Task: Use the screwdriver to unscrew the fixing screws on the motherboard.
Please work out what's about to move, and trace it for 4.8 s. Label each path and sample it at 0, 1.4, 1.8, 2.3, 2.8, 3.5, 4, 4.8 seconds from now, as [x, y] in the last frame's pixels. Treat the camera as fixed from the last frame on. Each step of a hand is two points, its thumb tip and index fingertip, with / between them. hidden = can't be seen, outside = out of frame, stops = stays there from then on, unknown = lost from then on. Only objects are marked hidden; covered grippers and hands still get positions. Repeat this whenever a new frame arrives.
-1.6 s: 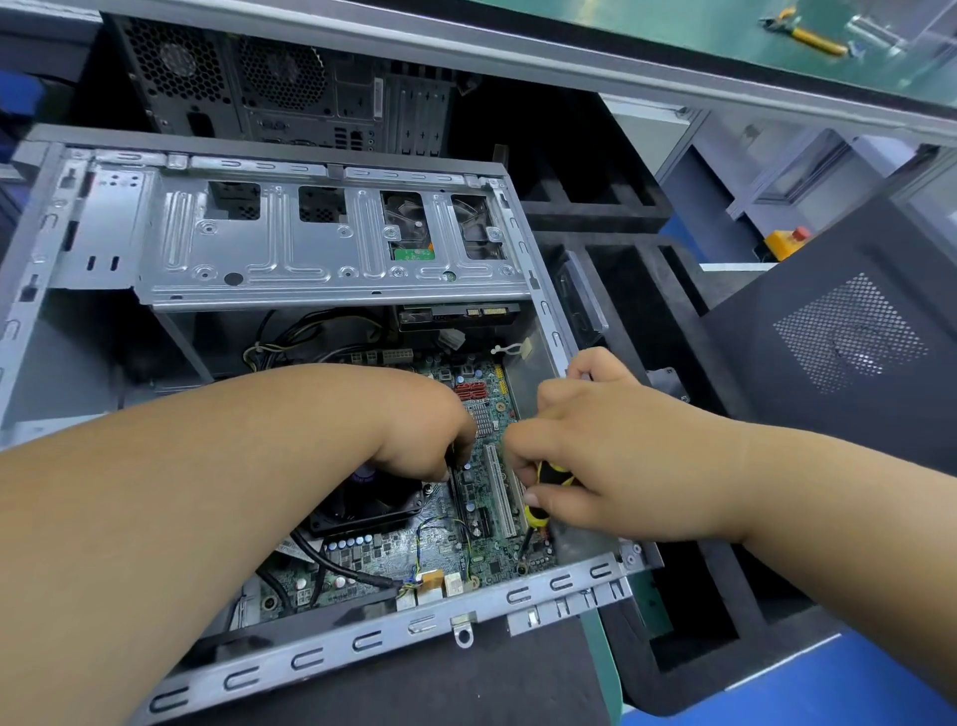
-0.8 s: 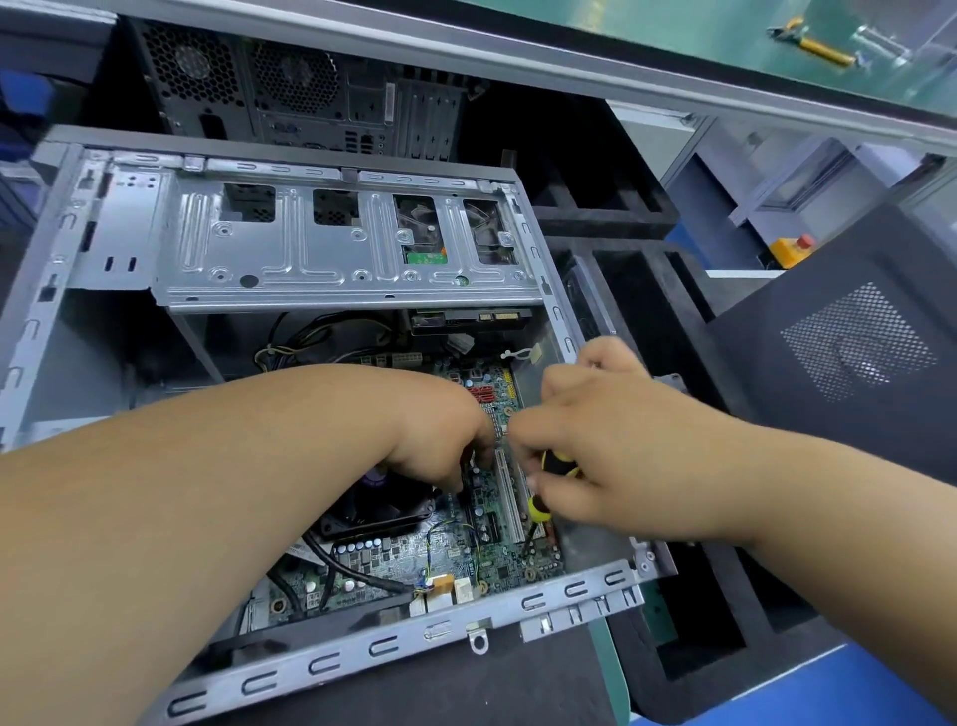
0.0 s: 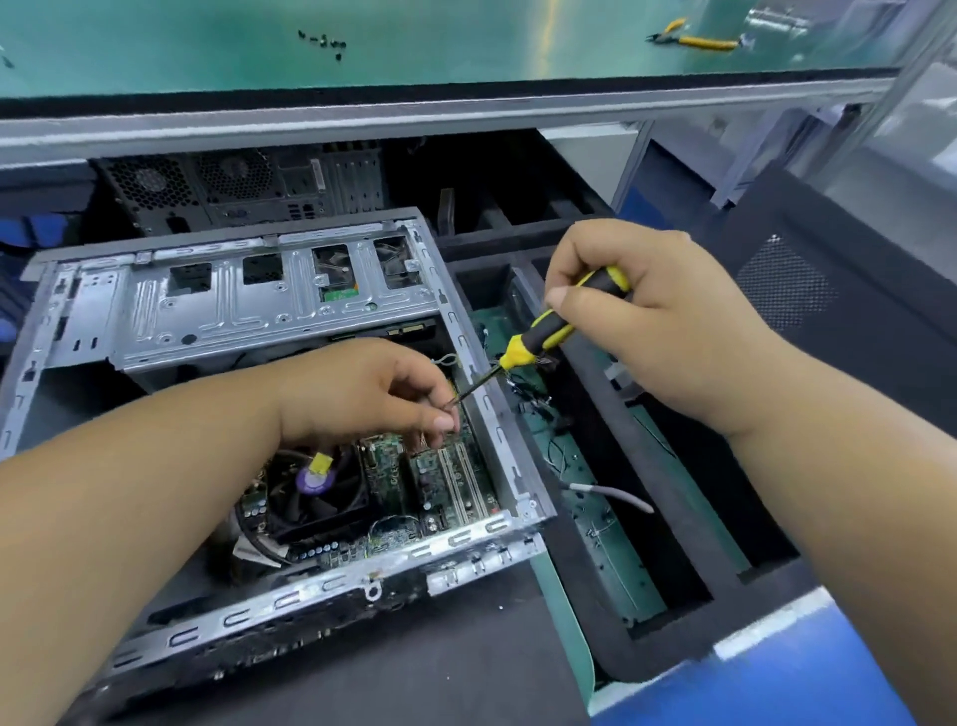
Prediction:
yellow and black screwdriver: [531, 343] [371, 339] [341, 395] [223, 480] [185, 546] [195, 554] [178, 552] [191, 547]
left hand: [459, 424]/[460, 429] [269, 456]/[284, 443] [271, 492]/[293, 405] [275, 442]/[275, 433] [243, 391]/[263, 393] [243, 394]/[261, 399] [244, 392]/[262, 399] [250, 392]/[262, 399]
right hand: [549, 292]/[558, 312] [389, 306]/[391, 321] [320, 333]/[350, 362] [218, 441]/[236, 444] [168, 566]/[181, 541] [167, 576]/[185, 551] [121, 595]/[175, 570] [167, 556]/[172, 536]

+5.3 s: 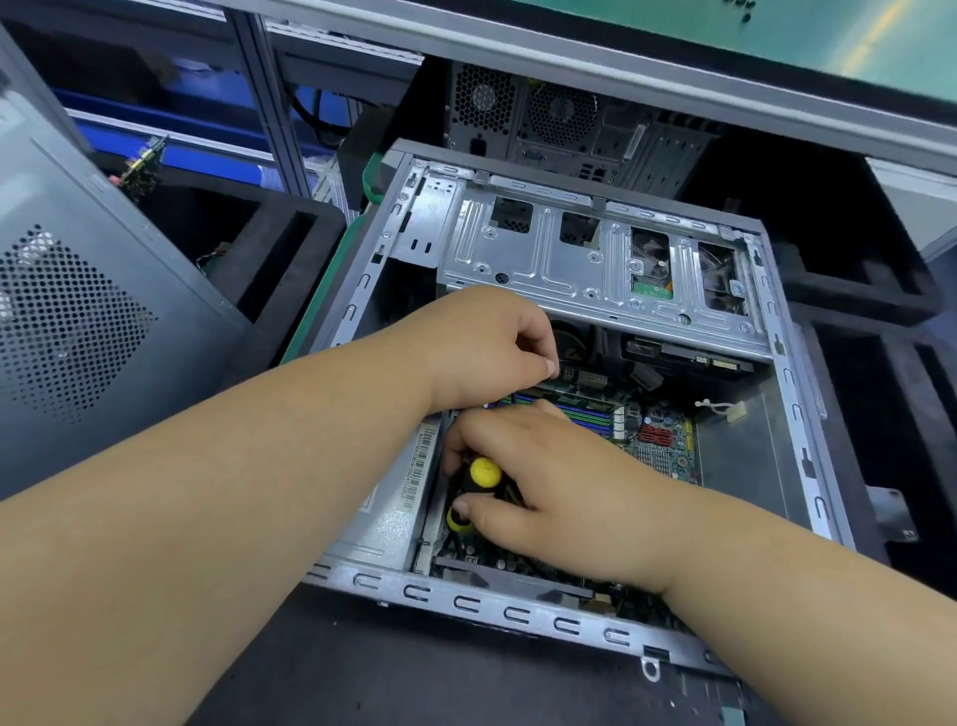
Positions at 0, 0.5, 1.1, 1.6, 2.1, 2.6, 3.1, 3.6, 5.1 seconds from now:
yellow and black screwdriver: [470, 500] [471, 500] [474, 479] [476, 486] [478, 488] [481, 490] [474, 490] [462, 492] [471, 486]
left hand: [552, 362]/[561, 371] [561, 358]/[564, 367] [523, 299]/[549, 335] [521, 300]/[550, 338] [513, 289]/[546, 323] [517, 292]/[547, 326] [522, 302]/[550, 333] stops
right hand: [452, 499]/[450, 471] [469, 502]/[448, 473] [427, 500]/[460, 477] [429, 497]/[462, 482] [436, 493]/[456, 472] [441, 500]/[456, 472] [453, 499]/[454, 473] [471, 500]/[449, 474] [434, 503]/[450, 477]

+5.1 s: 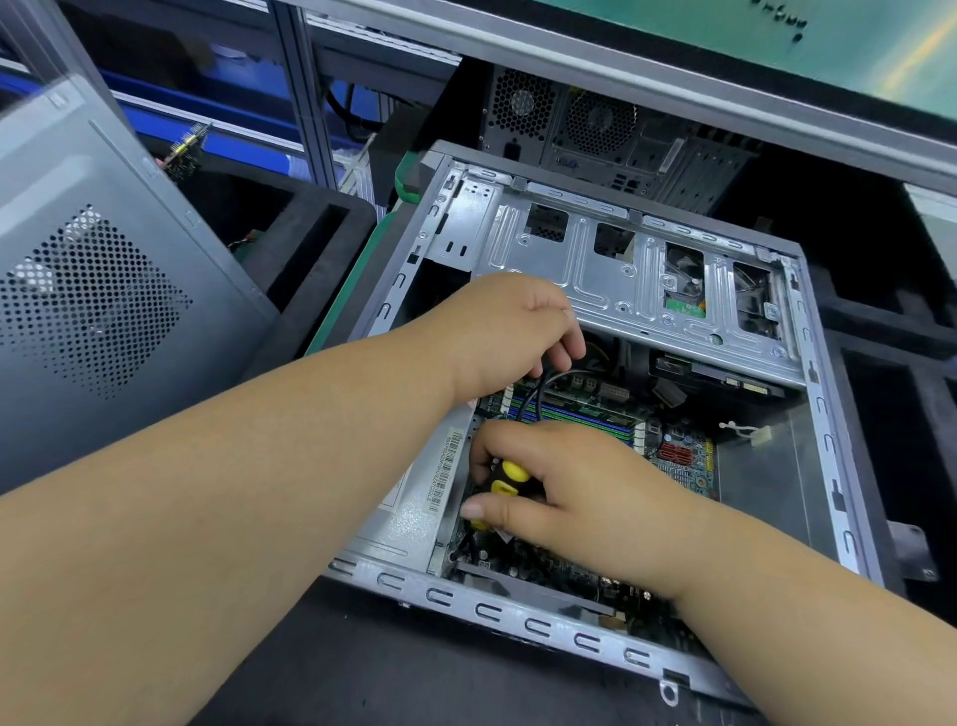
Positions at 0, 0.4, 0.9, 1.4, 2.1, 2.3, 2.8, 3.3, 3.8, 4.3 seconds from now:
yellow and black screwdriver: [496, 493] [495, 492] [498, 502] [611, 447] outside outside outside outside [774, 367] [547, 355]
small motherboard screw: hidden hidden hidden [507, 514] [776, 461] hidden hidden hidden hidden hidden
left hand: [561, 317]/[583, 351] [561, 316]/[583, 352] [561, 316]/[583, 352] [573, 321]/[596, 350] [748, 469]/[751, 456] [804, 512]/[806, 501] outside [716, 424]/[727, 441] [529, 350]/[538, 358] [498, 270]/[536, 282]
right hand: [459, 507]/[475, 482] [460, 505]/[474, 485] [481, 497]/[495, 497] [629, 399]/[633, 409] outside outside outside outside [851, 322]/[826, 349] [542, 343]/[554, 344]

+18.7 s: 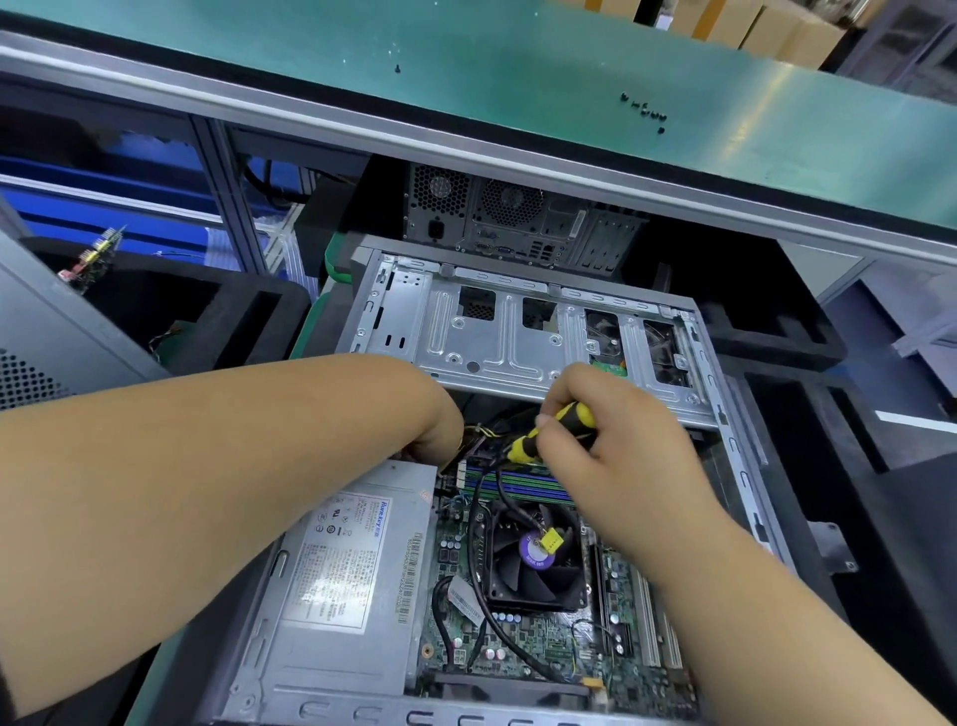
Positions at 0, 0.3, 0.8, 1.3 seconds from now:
yellow and black screwdriver: [531, 445] [669, 440] [900, 543] outside
small motherboard screw: hidden [550, 467] [703, 537] hidden
left hand: [432, 465]/[424, 477] [460, 454]/[462, 446] [686, 546]/[685, 538] outside
right hand: [535, 423]/[547, 426] [720, 406]/[723, 419] outside outside

